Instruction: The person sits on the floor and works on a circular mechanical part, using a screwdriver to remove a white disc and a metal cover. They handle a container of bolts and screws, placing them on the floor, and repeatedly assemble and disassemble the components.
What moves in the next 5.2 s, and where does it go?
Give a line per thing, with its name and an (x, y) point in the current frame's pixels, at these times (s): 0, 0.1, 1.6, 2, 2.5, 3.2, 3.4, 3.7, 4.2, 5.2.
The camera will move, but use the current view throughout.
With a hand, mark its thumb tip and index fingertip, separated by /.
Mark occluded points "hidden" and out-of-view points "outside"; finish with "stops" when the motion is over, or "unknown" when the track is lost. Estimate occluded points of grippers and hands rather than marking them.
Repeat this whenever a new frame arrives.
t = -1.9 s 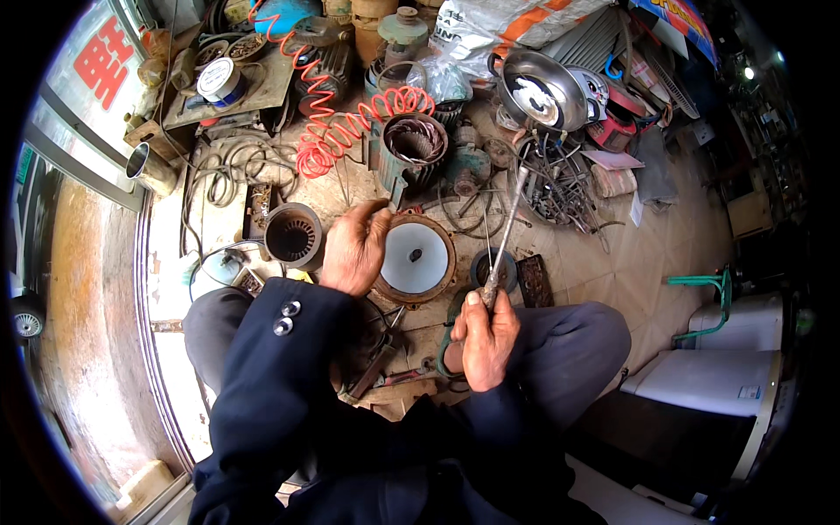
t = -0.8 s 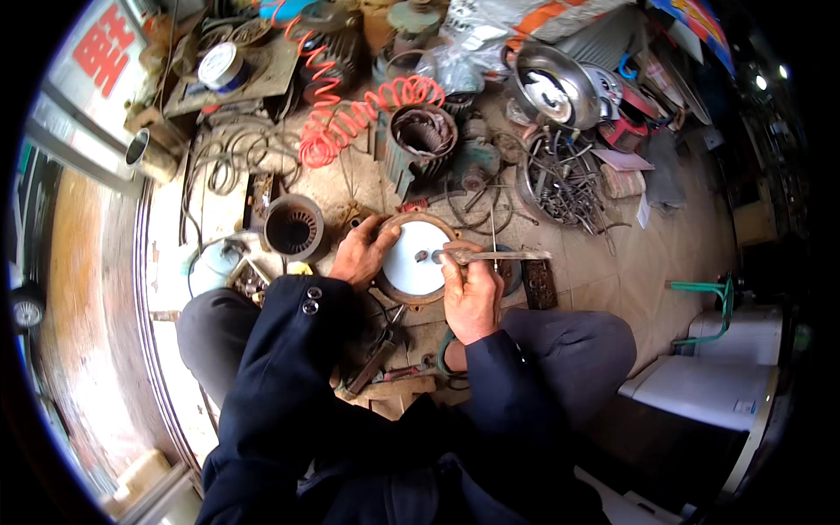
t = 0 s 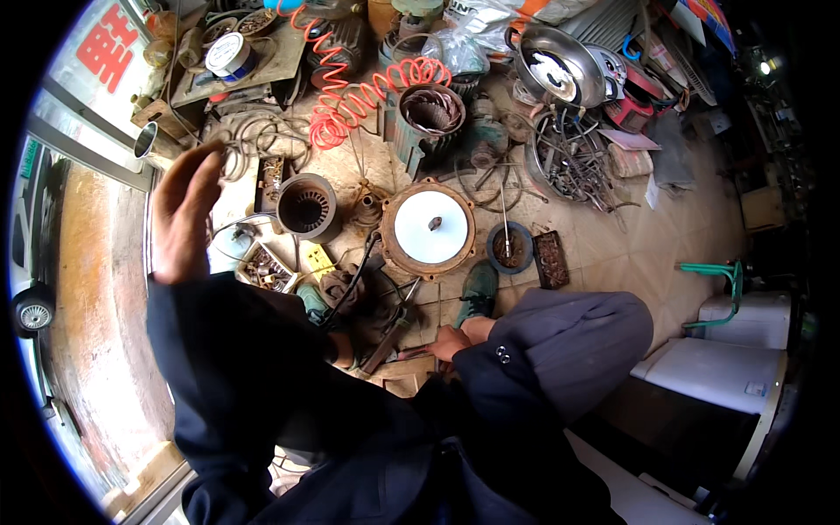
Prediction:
rusty round metal cover: hidden hidden hidden hidden hidden (367, 163) (441, 198) (433, 220) (430, 224) (429, 228)
left hand: (213, 156)/(221, 135) (185, 171)/(195, 154) (279, 382)/(266, 378) (284, 385)/(272, 378) (253, 396)/(248, 388) (294, 157)/(312, 146) (396, 177)/(399, 175) (400, 189)/(391, 209) (398, 201)/(382, 220) (370, 217)/(360, 203)
right hand: (428, 344)/(442, 345) (423, 345)/(438, 348) (440, 338)/(448, 333) (437, 339)/(444, 332) (436, 309)/(449, 303) (512, 208)/(491, 211) (516, 210)/(488, 218) (468, 234)/(461, 253) (459, 243)/(468, 259) (469, 236)/(483, 233)

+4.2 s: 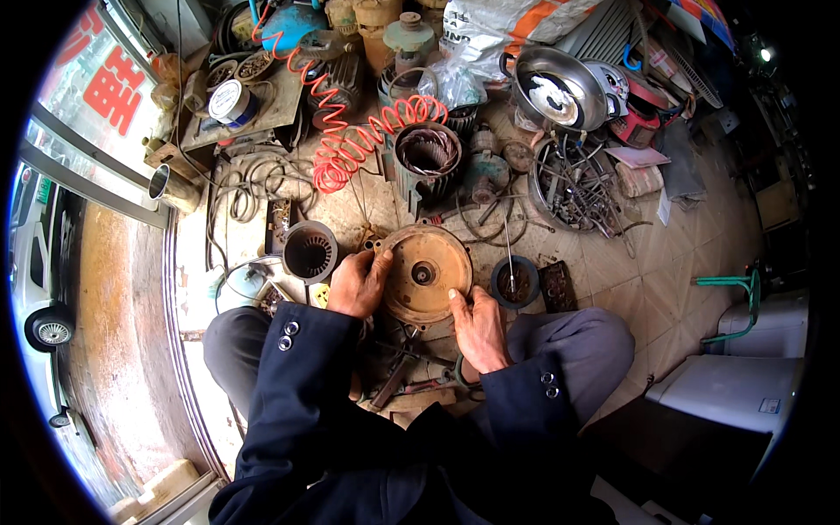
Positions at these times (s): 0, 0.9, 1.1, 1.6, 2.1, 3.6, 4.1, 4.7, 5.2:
left hand: (390, 253)/(377, 268) (364, 269)/(356, 253) (378, 316)/(364, 244) (377, 311)/(378, 238) (379, 308)/(382, 235) (385, 305)/(377, 230) (383, 309)/(376, 241) (378, 312)/(375, 241) (375, 313)/(372, 245)
right hand: (451, 292)/(462, 305) (460, 284)/(477, 279) (437, 314)/(471, 257) (421, 331)/(474, 271) (416, 332)/(476, 275) (442, 329)/(480, 275) (413, 334)/(477, 284) (411, 333)/(469, 282) (413, 339)/(470, 286)

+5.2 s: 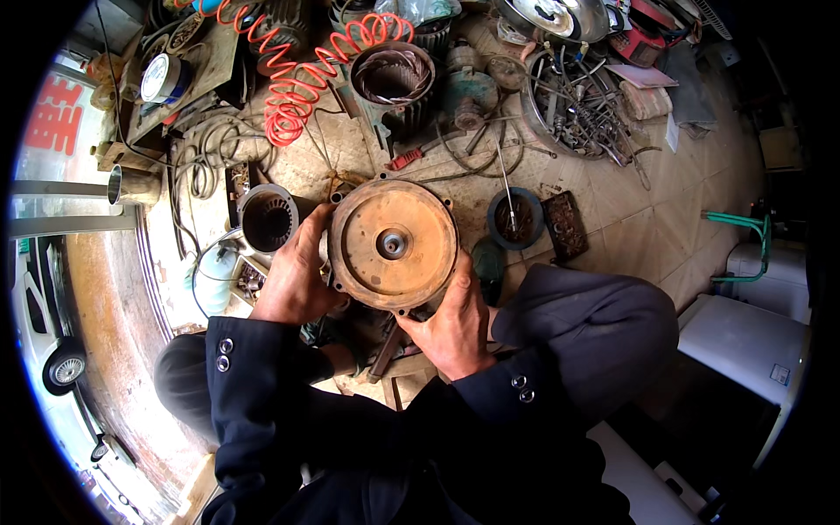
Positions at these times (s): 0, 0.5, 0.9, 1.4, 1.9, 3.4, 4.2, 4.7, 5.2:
left hand: (349, 287)/(330, 205) (356, 278)/(329, 194) (359, 271)/(333, 199) (397, 318)/(361, 314) (414, 311)/(392, 326) (163, 239)/(158, 226) (343, 296)/(320, 192) (349, 284)/(344, 195) (354, 284)/(344, 191)
right hand: (400, 310)/(461, 244) (431, 296)/(467, 235) (428, 291)/(462, 240) (428, 295)/(458, 247) (448, 284)/(461, 253) (386, 366)/(389, 338) (465, 311)/(498, 240) (411, 314)/(452, 206) (410, 309)/(443, 203)

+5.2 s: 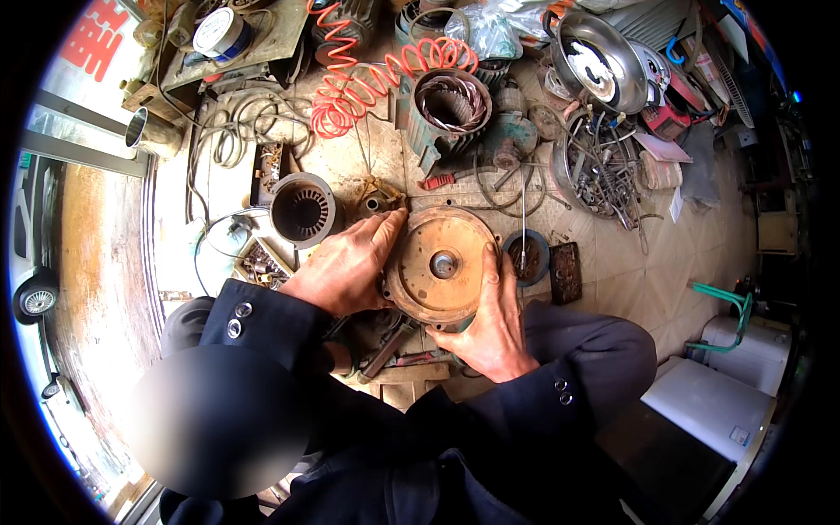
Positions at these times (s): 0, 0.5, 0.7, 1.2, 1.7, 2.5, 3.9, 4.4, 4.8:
left hand: (390, 293)/(404, 206) (378, 292)/(394, 212) (376, 292)/(394, 211) (364, 295)/(366, 206) (371, 306)/(379, 214) (382, 288)/(391, 218) (391, 297)/(396, 222) (390, 293)/(393, 219) (401, 293)/(392, 248)

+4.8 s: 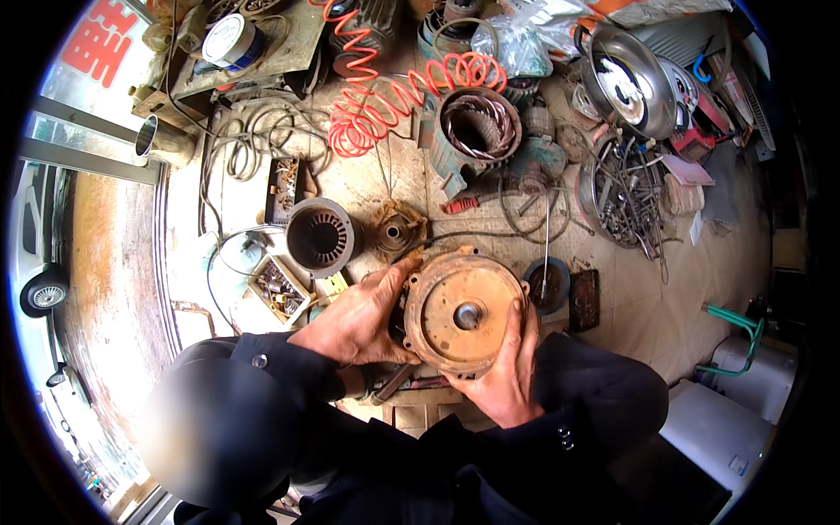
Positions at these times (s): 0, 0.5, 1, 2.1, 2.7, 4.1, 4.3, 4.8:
left hand: (429, 341)/(422, 294) (420, 349)/(413, 278) (422, 339)/(420, 287) (408, 350)/(421, 261) (407, 346)/(422, 266) (407, 343)/(421, 263) (406, 340)/(420, 264) (405, 334)/(422, 264)

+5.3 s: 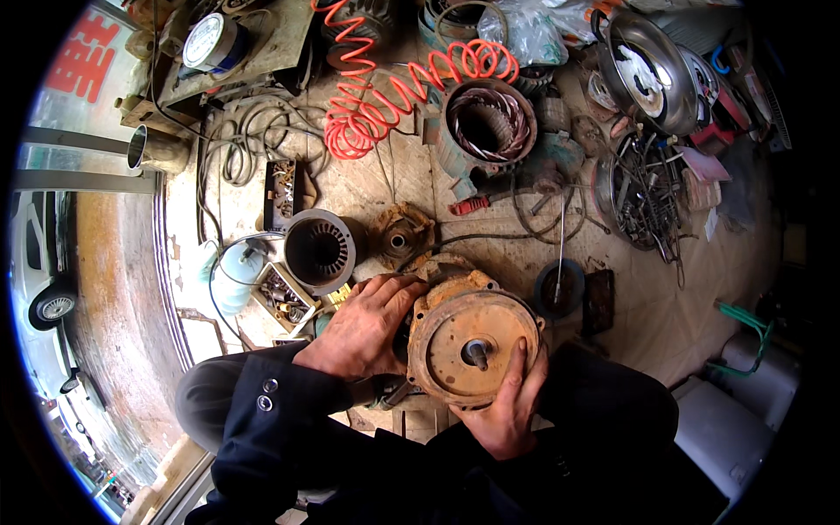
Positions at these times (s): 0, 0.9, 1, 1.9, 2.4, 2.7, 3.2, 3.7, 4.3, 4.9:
claw hammer: hidden (406, 380) (404, 378) (481, 432) (530, 407) (511, 422) (508, 428) (500, 416) (475, 409) (449, 390)
left hand: (407, 368)/(422, 284) (409, 340)/(417, 276) (404, 341)/(416, 279) (408, 329)/(411, 270) (405, 325)/(408, 268) (407, 326)/(408, 271) (411, 327)/(410, 273) (410, 331)/(410, 273) (409, 330)/(403, 274) (405, 338)/(419, 278)
right hand: (443, 391)/(523, 339) (417, 396)/(418, 364) (400, 392)/(410, 360) (473, 430)/(464, 433) (498, 430)/(525, 417) (483, 428)/(487, 425) (470, 435)/(468, 432) (475, 427)/(476, 428) (455, 436)/(454, 428) (429, 414)/(430, 417)

